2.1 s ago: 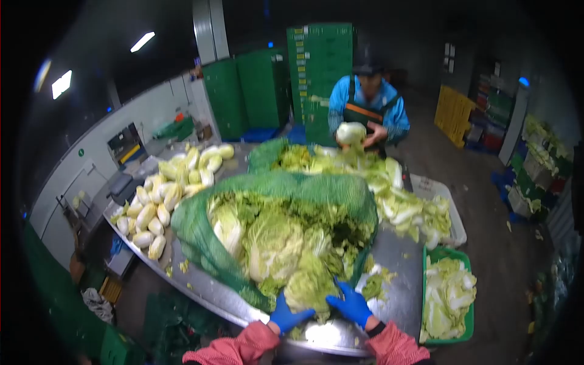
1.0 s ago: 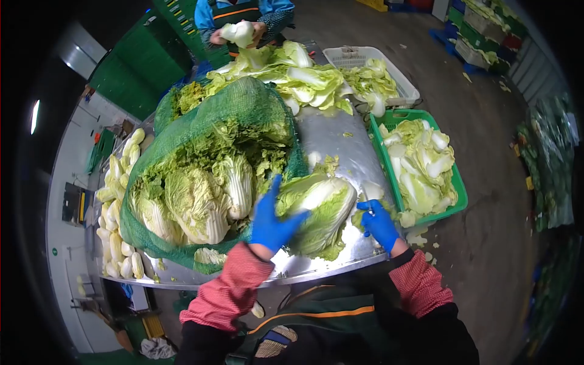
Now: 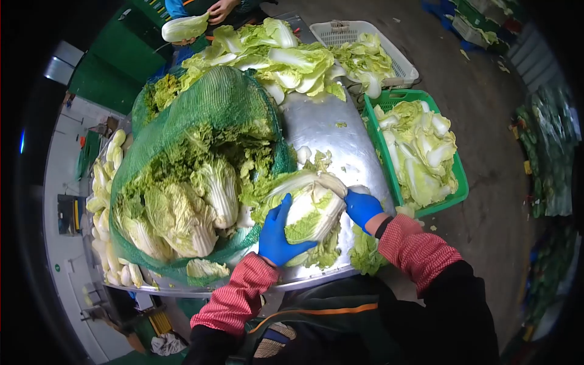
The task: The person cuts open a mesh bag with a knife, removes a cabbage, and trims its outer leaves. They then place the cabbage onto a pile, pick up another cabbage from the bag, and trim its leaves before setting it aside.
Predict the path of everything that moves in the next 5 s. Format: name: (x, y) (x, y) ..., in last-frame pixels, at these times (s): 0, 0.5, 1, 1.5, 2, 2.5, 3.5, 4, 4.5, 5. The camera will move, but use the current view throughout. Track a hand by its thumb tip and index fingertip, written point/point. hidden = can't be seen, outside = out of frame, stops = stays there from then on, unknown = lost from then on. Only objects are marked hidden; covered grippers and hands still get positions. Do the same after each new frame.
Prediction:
large napa cabbage: (310, 212) (310, 217) (310, 223) (322, 215) (279, 225) (277, 243) (288, 236) (267, 242) (254, 247) (270, 247)
curved knife: (334, 188) (338, 181) (339, 185) (350, 197) (318, 193) (297, 203) (302, 210) (305, 213) (293, 212) (278, 212)
green outer cabbage leaves: hidden (301, 222) (258, 140) (264, 146) stops
left hand: (315, 244)/(288, 197) (306, 244)/(300, 218) (304, 210)/(281, 176) (335, 233)/(306, 182) (263, 227)/(264, 198) (277, 260)/(246, 210) (301, 252)/(264, 210) (273, 254)/(247, 214) (221, 242)/(249, 225) (278, 253)/(244, 215)
right hand: (344, 201)/(346, 200) (343, 203)/(342, 198) (334, 209)/(341, 196) (352, 225)/(354, 215) (318, 234)/(330, 194) (308, 239)/(304, 207) (321, 233)/(322, 229) (307, 233)/(315, 224) (317, 223)/(321, 201) (285, 256)/(287, 219)

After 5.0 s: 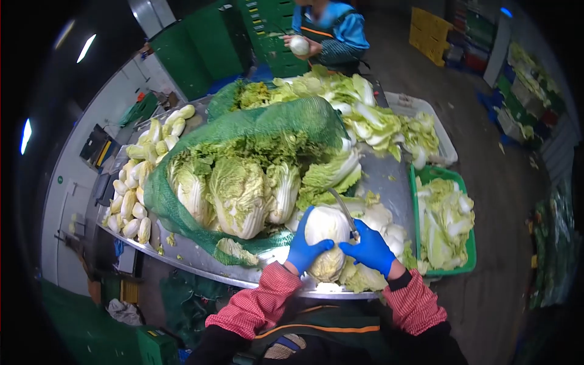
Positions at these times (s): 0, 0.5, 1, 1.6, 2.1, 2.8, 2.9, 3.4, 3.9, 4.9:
large napa cabbage: (326, 239) (327, 243) (314, 234) (325, 234) (314, 229) (322, 239) (323, 240) (328, 239) (322, 241) (315, 233)
curved knife: (345, 213) (357, 206) (338, 198) (344, 207) (347, 209) (351, 212) (352, 220) (355, 213) (359, 206) (357, 197)
left hand: (333, 244)/(312, 209) (320, 237)/(313, 216) (277, 208)/(314, 200) (327, 236)/(316, 206) (290, 202)/(326, 202) (306, 224)/(322, 220) (308, 225)/(324, 220) (337, 242)/(314, 209) (292, 212)/(327, 213) (289, 204)/(329, 198)
right hand: (339, 247)/(347, 222) (352, 236)/(352, 216) (332, 231)/(342, 209) (341, 242)/(350, 213) (353, 223)/(373, 196) (341, 236)/(353, 214) (335, 240)/(347, 215) (343, 245)/(352, 212) (347, 234)/(362, 204) (351, 227)/(355, 202)

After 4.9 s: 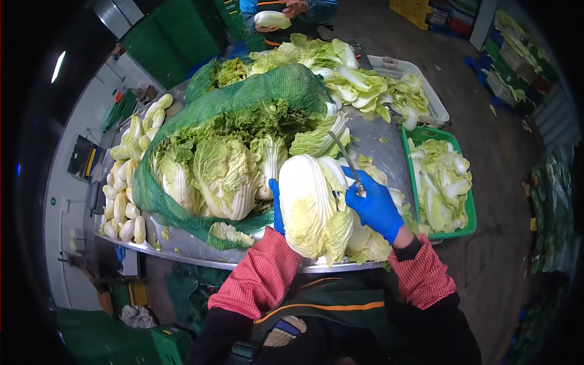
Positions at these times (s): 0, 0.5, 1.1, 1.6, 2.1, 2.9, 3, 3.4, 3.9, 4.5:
large napa cabbage: (307, 205) (317, 214) (320, 218) (319, 213) (293, 197) (245, 186) (227, 185) (176, 178) (120, 195) (126, 193)
curved knife: (348, 162) hidden hidden (339, 183) (353, 185) (251, 184) (237, 183) (194, 154) (181, 160) hidden
left hand: (275, 177)/(317, 165) (306, 198)/(312, 185) (324, 213)/(312, 184) (285, 183)/(323, 181) (260, 182)/(288, 174) (216, 170)/(242, 164) (200, 171)/(226, 161) (151, 190)/(172, 174) (107, 196)/(118, 186) (113, 198)/(114, 195)
right hand: (345, 195)/(347, 167) (333, 208)/(343, 177) (349, 203)/(347, 178) (330, 210)/(339, 183) (347, 219)/(353, 202) (274, 225)/(283, 191) (245, 218)/(248, 165) (203, 173)/(189, 184) (177, 182)/(183, 175) (250, 226)/(253, 215)

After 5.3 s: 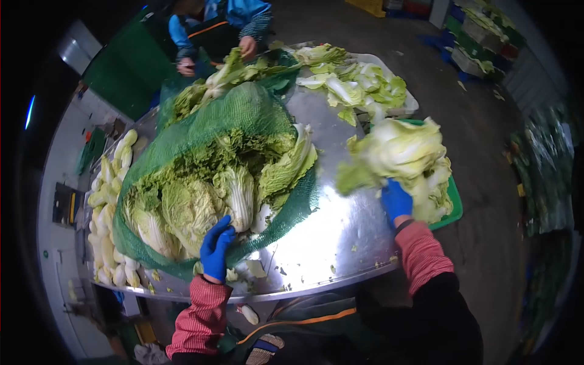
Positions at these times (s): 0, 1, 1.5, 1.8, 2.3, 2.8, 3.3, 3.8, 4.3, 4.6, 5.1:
slender napa cabbage: (236, 197) (252, 192) (312, 225) (353, 218) (361, 208) (356, 201) (356, 206) (357, 207) (347, 214) (348, 219) (337, 228)
curved knife: hidden hidden hidden hidden hidden hidden (370, 188) (372, 193) (375, 198) (363, 185) (357, 188)
heap of pale cabbage leaves: (398, 153) (416, 157) stops
left hand: (227, 235)/(226, 222) (250, 211)/(267, 222) (333, 274)/(332, 234) (325, 244)/(316, 208) (353, 236)/(338, 187) (350, 227)/(335, 184) (346, 234)/(332, 191) (316, 204)/(290, 167) (340, 210)/(336, 195) (342, 225)/(324, 192) (300, 212)/(321, 207)
right hand: (384, 190)/(389, 182) (263, 183)/(273, 185) (340, 179)/(346, 176) (387, 199)/(385, 195) (396, 219)/(392, 211) (384, 207)/(383, 206) (378, 200)/(379, 203) (375, 209)/(377, 209) (368, 213)/(372, 204) (364, 219)/(368, 197) (354, 221)/(353, 200)

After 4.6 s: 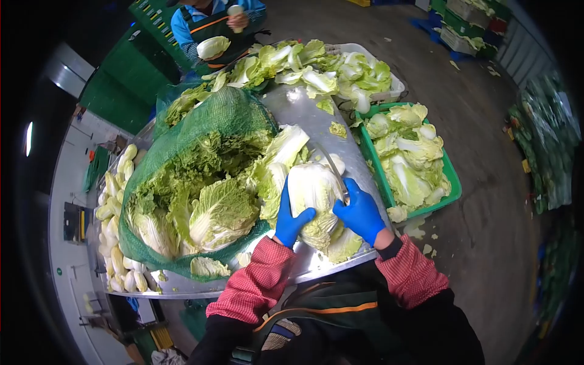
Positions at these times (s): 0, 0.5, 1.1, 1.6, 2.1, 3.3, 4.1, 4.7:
slender napa cabbage: (315, 203) (304, 211) (301, 224) (297, 226) (290, 231) (306, 217) (279, 225) (294, 230)
curved knife: (332, 169) (320, 171) hidden hidden (298, 186) (321, 179) (318, 195) (315, 205)
left hand: (311, 209)/(295, 180) (270, 200)/(294, 195) (313, 239)/(286, 204) (307, 239)/(284, 206) (286, 236)/(278, 208) (314, 230)/(282, 193) (263, 199)/(281, 187) (306, 242)/(280, 210)
right hand: (336, 203)/(340, 181) (317, 203)/(321, 184) (331, 220)/(333, 219) (335, 216)/(335, 215) (313, 224)/(316, 203) (323, 222)/(323, 192) (313, 215)/(330, 171) (329, 222)/(327, 216)

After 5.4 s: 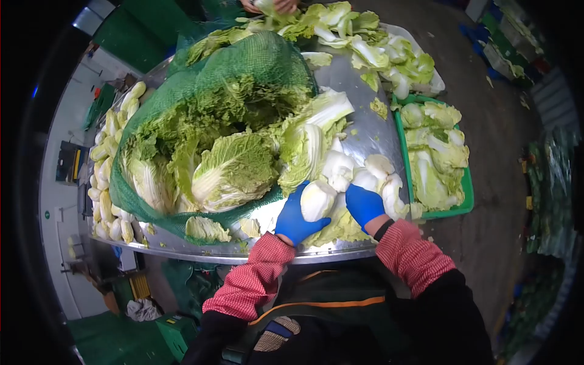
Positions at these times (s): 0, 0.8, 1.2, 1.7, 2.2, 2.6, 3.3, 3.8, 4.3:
slender napa cabbage: (318, 203) (303, 210) (318, 216) (324, 210) (300, 218) (312, 215) (320, 212) (318, 216) (329, 205)
curved knife: hidden hidden (337, 168) (341, 160) (335, 164) (332, 173) (337, 165) (361, 162) (357, 159)
left hand: (329, 221)/(306, 181) (278, 194)/(304, 186) (319, 209)/(309, 181) (317, 209)/(303, 165) (259, 195)/(305, 170) (287, 196)/(308, 183) (291, 185)/(308, 178) (283, 202)/(310, 190) (284, 189)/(276, 166)
right hand: (351, 197)/(350, 194) (372, 189)/(380, 172) (334, 210)/(337, 177) (339, 211)/(340, 176) (337, 212)/(346, 168) (331, 221)/(333, 180) (340, 212)/(337, 178) (360, 202)/(348, 178) (346, 209)/(348, 177)

